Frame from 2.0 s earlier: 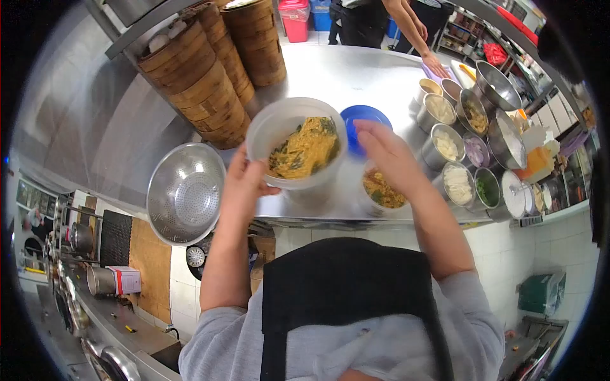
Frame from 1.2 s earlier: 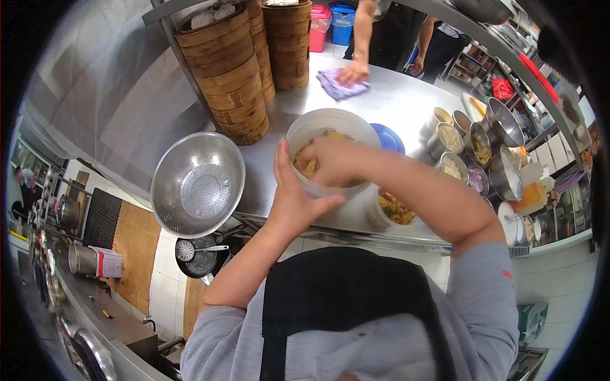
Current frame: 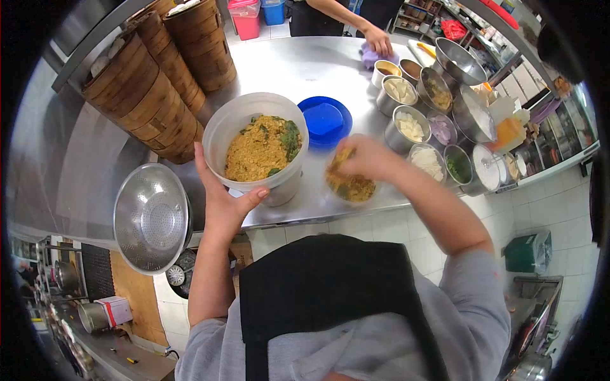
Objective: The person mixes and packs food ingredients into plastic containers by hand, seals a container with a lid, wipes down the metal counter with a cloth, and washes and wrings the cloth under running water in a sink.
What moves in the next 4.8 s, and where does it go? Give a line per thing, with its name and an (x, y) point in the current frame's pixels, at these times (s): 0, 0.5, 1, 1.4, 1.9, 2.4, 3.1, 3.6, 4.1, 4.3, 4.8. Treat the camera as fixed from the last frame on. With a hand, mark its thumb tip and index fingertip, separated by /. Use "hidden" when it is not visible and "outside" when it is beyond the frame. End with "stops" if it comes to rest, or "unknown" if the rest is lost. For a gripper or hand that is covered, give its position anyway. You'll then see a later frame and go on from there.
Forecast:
large translucent plastic tub: (257, 145) (260, 144) (255, 146) (243, 152) (222, 161) (221, 160) (235, 160) (226, 165) (234, 159) (234, 157) (246, 163)
left hand: (272, 190)/(197, 144) (274, 191)/(197, 145) (268, 192)/(194, 145) (249, 196)/(216, 180) (232, 204)/(200, 185) (238, 212)/(184, 174) (264, 196)/(212, 184) (254, 200)/(181, 172) (260, 198)/(195, 163) (260, 197)/(196, 165) (265, 202)/(218, 182)
right hand: (340, 167)/(337, 153) (354, 168)/(350, 153) (353, 177)/(349, 174) (311, 153)/(310, 147) (301, 176)/(300, 167) (313, 150)/(311, 146) (249, 145)/(250, 139) (224, 144)/(230, 137) (235, 196)/(228, 167) (236, 196)/(224, 173) (233, 173)/(229, 160)

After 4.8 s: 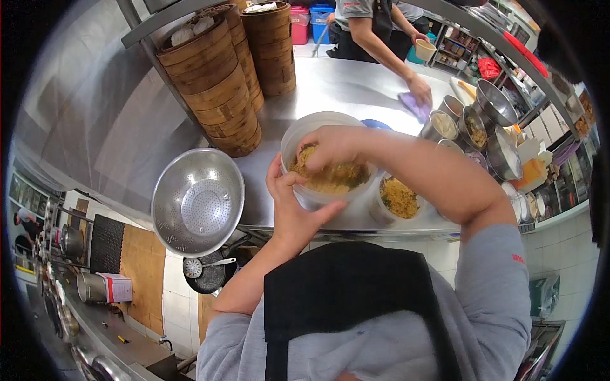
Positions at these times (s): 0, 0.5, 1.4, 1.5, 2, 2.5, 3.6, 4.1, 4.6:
large translucent plastic tub: (329, 162) (351, 162) (333, 153) (331, 153) (331, 154) (333, 157) (316, 167) (318, 157) (319, 161)
left hand: (337, 201)/(301, 174) (352, 203)/(318, 171) (337, 198)/(293, 166) (336, 198)/(293, 166) (335, 196)/(294, 165) (336, 208)/(298, 169) (316, 213)/(296, 198) (329, 208)/(273, 155) (331, 200)/(284, 155)
right hand: (313, 170)/(305, 158) (362, 141)/(349, 132) (398, 192)/(396, 177) (402, 183)/(401, 172) (403, 192)/(397, 190) (413, 174)/(410, 169) (411, 148)/(409, 139) (305, 194)/(285, 177) (317, 198)/(295, 182)

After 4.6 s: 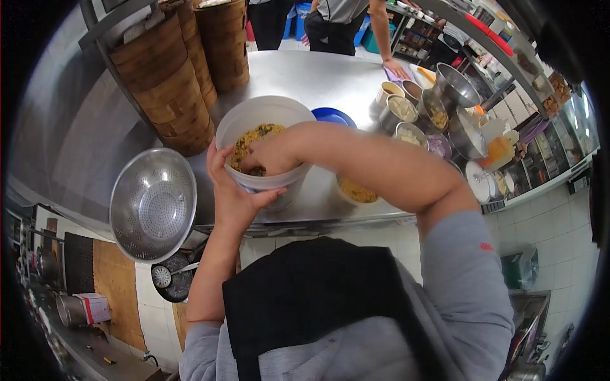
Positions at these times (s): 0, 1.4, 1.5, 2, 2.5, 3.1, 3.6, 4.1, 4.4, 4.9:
large translucent plastic tub: (266, 149) (287, 143) (289, 143) (293, 142) (289, 143) (284, 143) (277, 150) (279, 151) (283, 142) (281, 152)
left hand: (282, 188)/(229, 144) (297, 187)/(235, 135) (300, 187)/(236, 134) (303, 188)/(233, 135) unknown
right hand: (269, 188)/(246, 174) (366, 145)/(353, 133) (365, 163)/(352, 150) (363, 177)/(354, 164) (363, 172)/(361, 168) (356, 158)/(358, 151) (321, 134)/(318, 130) (332, 131)/(320, 123) (338, 125)/(321, 121) (320, 107)/(334, 107)

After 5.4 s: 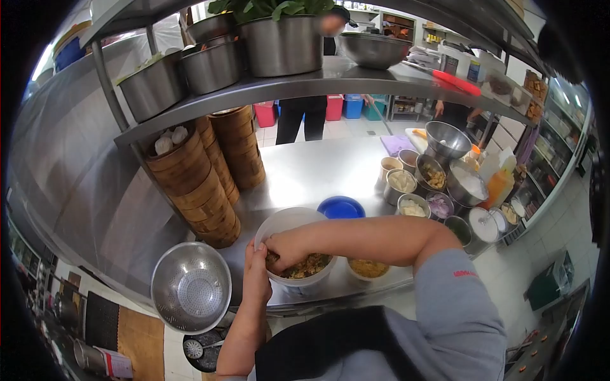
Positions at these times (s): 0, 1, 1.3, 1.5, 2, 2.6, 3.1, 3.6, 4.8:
right hand: (273, 269)/(271, 251) (284, 253)/(267, 239) (279, 245)/(274, 237) (283, 229)/(278, 222) (363, 238)/(360, 231) (361, 262)/(362, 250) (374, 238)/(372, 236) (369, 252)/(367, 243) (370, 252)/(368, 251)

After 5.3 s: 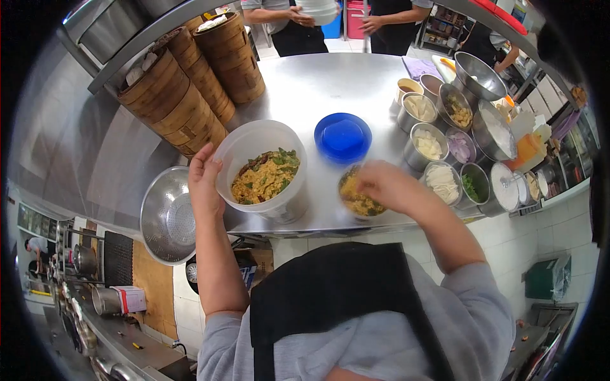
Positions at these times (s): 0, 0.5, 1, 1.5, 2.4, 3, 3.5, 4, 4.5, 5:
large translucent plastic tub: (262, 170) (255, 170) (255, 170) (255, 170) (255, 170) (255, 170) (255, 170) (255, 170) (255, 170) (264, 190)
small clear plastic container: (365, 192) (365, 192) (363, 200) (390, 187) hidden (527, 27) hidden hidden hidden hidden
round blue lid: (342, 138) (342, 138) (342, 138) (342, 138) (342, 138) (342, 138) (342, 138) (359, 144) (284, 143) (251, 157)
left hand: (216, 158)/(211, 144) (230, 210)/(217, 196) (335, 212)/(336, 187) (375, 222)/(363, 154) unknown
right hand: (363, 182)/(362, 175) (401, 173)/(402, 162) (395, 188)/(389, 190) (430, 181)/(421, 178) unknown

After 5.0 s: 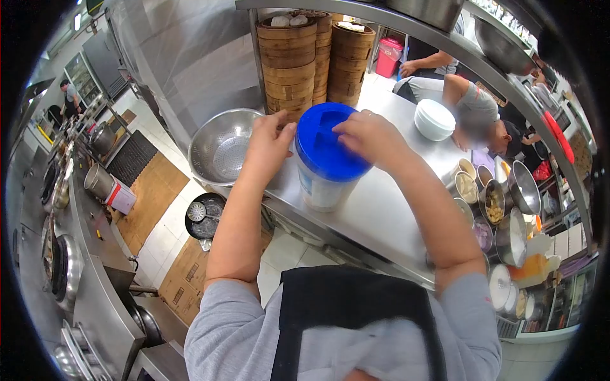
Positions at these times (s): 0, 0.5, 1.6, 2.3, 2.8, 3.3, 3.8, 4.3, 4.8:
large translucent plastic tub: (328, 171) (331, 172) (338, 167) (341, 169) (331, 172) (315, 181) (361, 296) (364, 323) (395, 291)
round blue lid: (334, 142) (338, 145) (343, 149) (345, 152) (340, 157) (325, 176) (398, 316) (370, 326) (384, 298)
left hand: (298, 121)/(292, 112) (290, 121)/(304, 117) (326, 188)/(293, 127) (336, 192)/(292, 131) (332, 186)/(305, 130) (316, 179)/(320, 170) (381, 315)/(384, 295) (378, 326)/(384, 316) (392, 296)/(404, 291)
right hand: (346, 138)/(340, 126) (334, 135)/(328, 125) (342, 141)/(337, 126) (329, 136)/(345, 134) (326, 134)/(342, 139) (344, 183)/(350, 180) (424, 353)/(428, 346) outside (326, 370)/(324, 370)

